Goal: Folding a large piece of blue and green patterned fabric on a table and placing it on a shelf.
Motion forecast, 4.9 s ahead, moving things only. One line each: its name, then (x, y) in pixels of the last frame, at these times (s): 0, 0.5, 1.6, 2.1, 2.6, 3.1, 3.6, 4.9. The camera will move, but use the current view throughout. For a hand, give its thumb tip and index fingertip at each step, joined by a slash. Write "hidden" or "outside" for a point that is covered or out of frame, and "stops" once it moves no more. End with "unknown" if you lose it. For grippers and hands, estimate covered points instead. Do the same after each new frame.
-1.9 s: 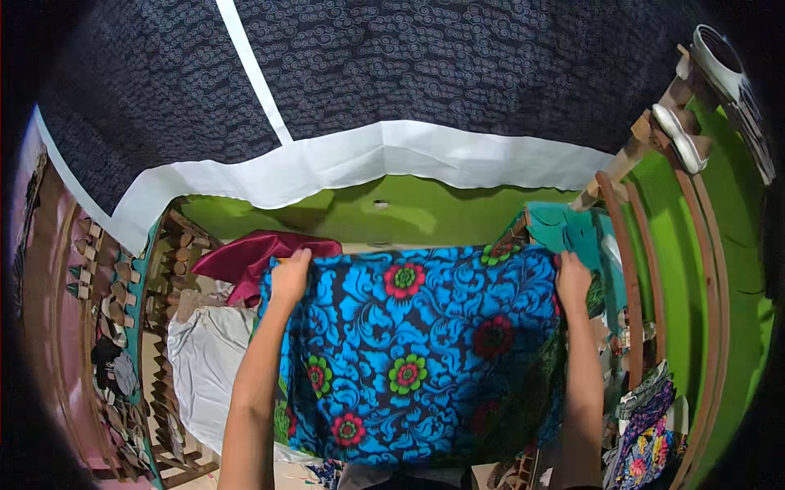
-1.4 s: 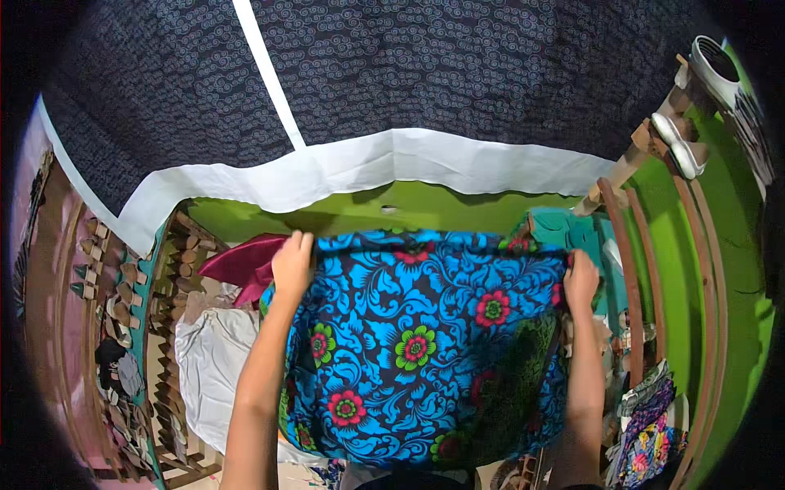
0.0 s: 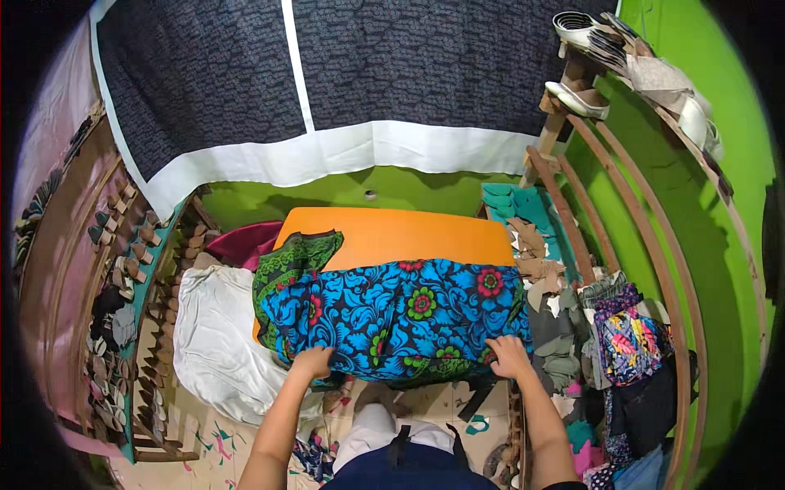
blue and green floral fabric: (395, 318) (393, 314) (427, 312) (419, 321) (422, 320) (427, 317) (429, 315) (425, 322)
left hand: (330, 367)/(334, 349) (421, 345)/(424, 328) (466, 366)/(488, 346) (484, 358)/(492, 338) (479, 360)/(478, 356) (516, 314)/(506, 309) (523, 290)/(513, 295) (479, 374)/(492, 349)
right hand: (498, 359)/(492, 342) (509, 326)/(521, 326) (553, 309)/(555, 304) (517, 334)/(520, 331) (530, 319)/(532, 314) (520, 315)/(525, 316) (533, 312)/(534, 317) (540, 342)/(541, 339)

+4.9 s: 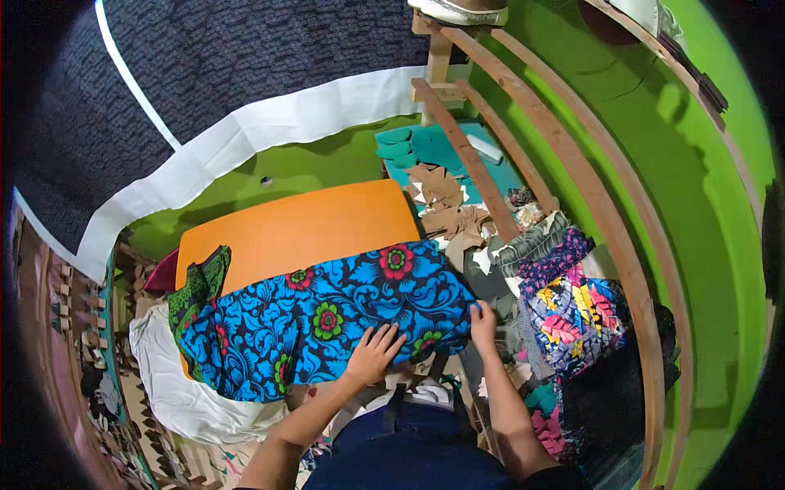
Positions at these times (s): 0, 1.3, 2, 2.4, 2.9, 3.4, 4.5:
blue and green floral fabric: (323, 321) (290, 329) (282, 306) (263, 303) (219, 304) (251, 310) (249, 293)
left hand: (396, 364)/(402, 335) (231, 305)/(226, 304) (216, 284)/(216, 276) (191, 313)/(187, 298) (143, 322)/(133, 312) (176, 296)/(176, 286) (236, 339)/(232, 302)
right hand: (466, 308)/(468, 303) (323, 249)/(338, 257) (307, 230)/(316, 230) (221, 277)/(229, 272) (166, 331)/(164, 313) (218, 271)/(218, 269) (221, 258)/(222, 240)

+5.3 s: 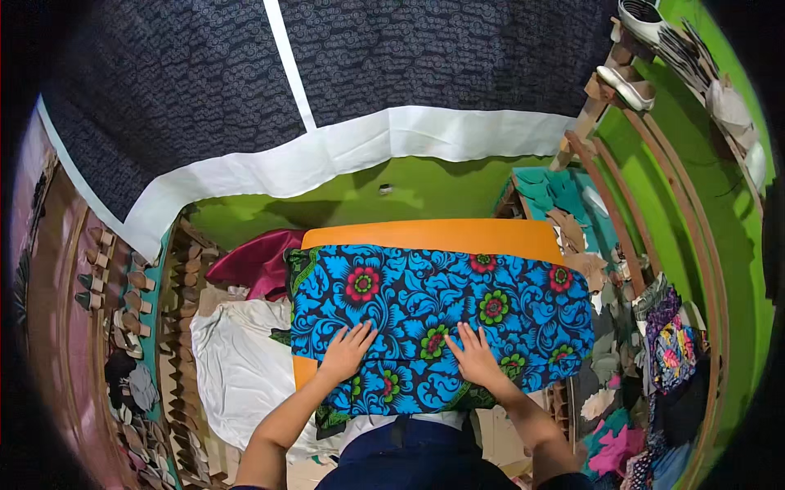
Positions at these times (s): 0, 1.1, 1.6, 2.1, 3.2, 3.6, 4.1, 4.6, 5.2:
blue and green floral fabric: (435, 327) (442, 328) (450, 330) (459, 329) (450, 313) (442, 307) (431, 309) stops
left hand: (360, 352)/(375, 331) (426, 360)/(431, 340) (460, 332)/(462, 311) (482, 299)/(477, 277) (379, 249)/(375, 241) (402, 259)/(392, 240) (415, 291)/(408, 268) (360, 265)/(353, 245) (405, 342)/(399, 320)
right hand: (464, 359)/(449, 335) (504, 339)/(508, 321) (496, 322)/(500, 303) (490, 300)/(495, 277) (537, 247)/(543, 246) (450, 282)/(441, 268) (449, 251)/(450, 232) (439, 287)/(440, 270) (444, 305)/(445, 286)

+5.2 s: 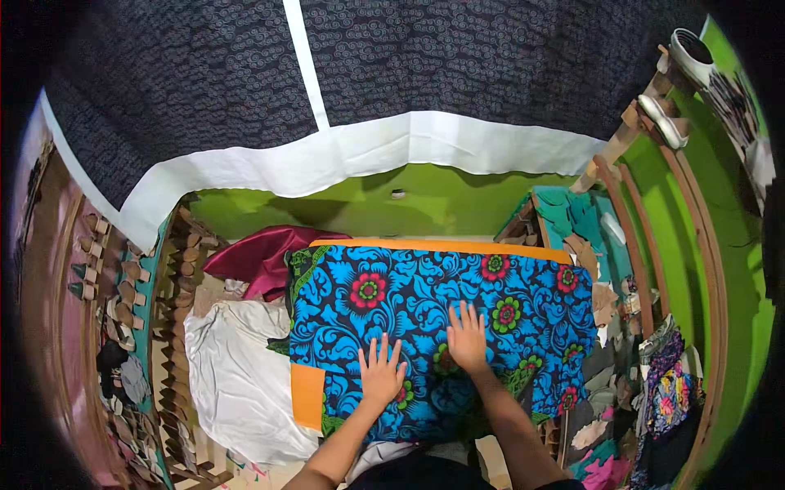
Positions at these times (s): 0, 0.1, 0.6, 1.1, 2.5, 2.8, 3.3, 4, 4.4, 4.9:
blue and green floral fabric: (435, 339) (439, 340) (456, 345) (456, 343) (461, 386) (467, 401) (485, 424) (473, 390) (460, 346) (455, 334)
left hand: (407, 366)/(402, 344) (417, 377)/(409, 353) (439, 433)/(436, 413) (421, 451)/(421, 437) (474, 488)/(471, 461) (482, 473)/(487, 460) (503, 484)/(512, 471) (447, 443)/(445, 436) (440, 375)/(434, 370) (441, 340)/(426, 331)
right hand: (450, 330)/(453, 310) (453, 349)/(454, 329) (500, 405)/(501, 388) (526, 413)/(547, 405) (529, 442)/(523, 443) (535, 446)/(523, 444) (543, 459)/(539, 455) (578, 387)/(576, 378) (564, 333)/(563, 322) (564, 320)/(558, 317)

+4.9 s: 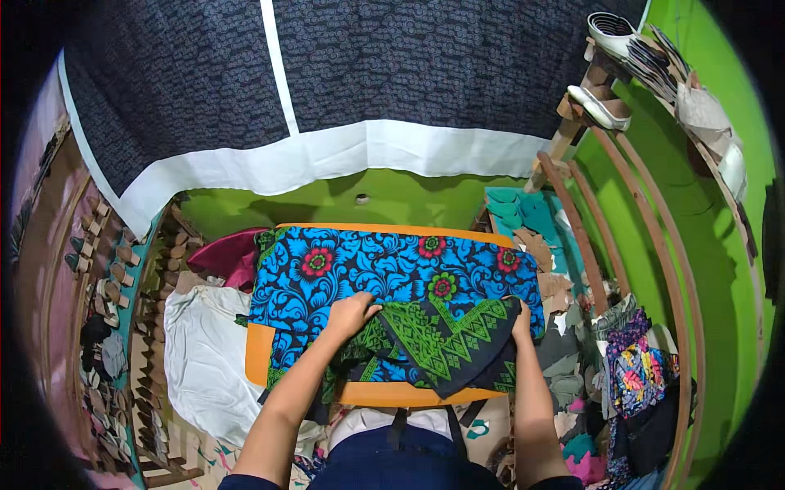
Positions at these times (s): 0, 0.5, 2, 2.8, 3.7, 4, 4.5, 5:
blue and green floral fabric: (396, 309) (390, 308) (397, 311) (414, 308) (418, 313) (419, 314) stops
left hand: (379, 309)/(367, 302) (365, 350)/(346, 314) (419, 353)/(435, 336) (438, 302)/(436, 278) (455, 391)/(467, 366) (470, 391)/(485, 366) (501, 390)/(510, 375) (505, 389)/(522, 373)
right hand: (510, 302)/(504, 300) (503, 307)/(509, 292) (505, 329)/(485, 318) (505, 280)/(513, 267) (540, 345)/(535, 356) (536, 349)/(552, 342) (522, 385)/(528, 382) (548, 361)/(545, 357)

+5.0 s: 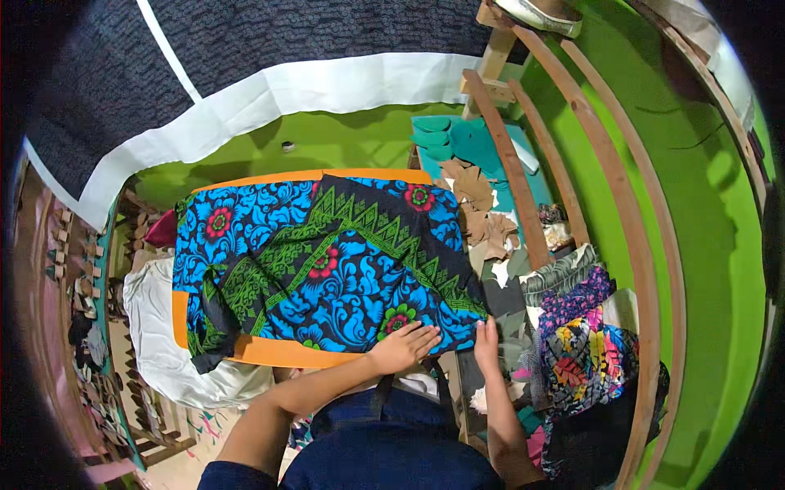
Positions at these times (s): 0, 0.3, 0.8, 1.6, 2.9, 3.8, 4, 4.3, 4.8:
blue and green floral fabric: (325, 266) (324, 267) (329, 267) (288, 261) (244, 255) (239, 250) (242, 252) (249, 252) (287, 253)
left hand: (420, 354)/(440, 336) (416, 353)/(434, 328) (408, 353)/(419, 329) (270, 324)/(239, 294) (188, 274)/(186, 266) (149, 249)/(148, 228) (165, 236)/(164, 213) (188, 261)/(183, 226) (241, 310)/(238, 307)
right hand: (481, 322)/(479, 316) (478, 321)/(484, 313) (481, 306)/(485, 299) (296, 318)/(278, 299) (232, 246)/(231, 230) (217, 305)/(211, 286) (213, 307)/(208, 286) (232, 304)/(228, 282) (323, 297)/(332, 280)

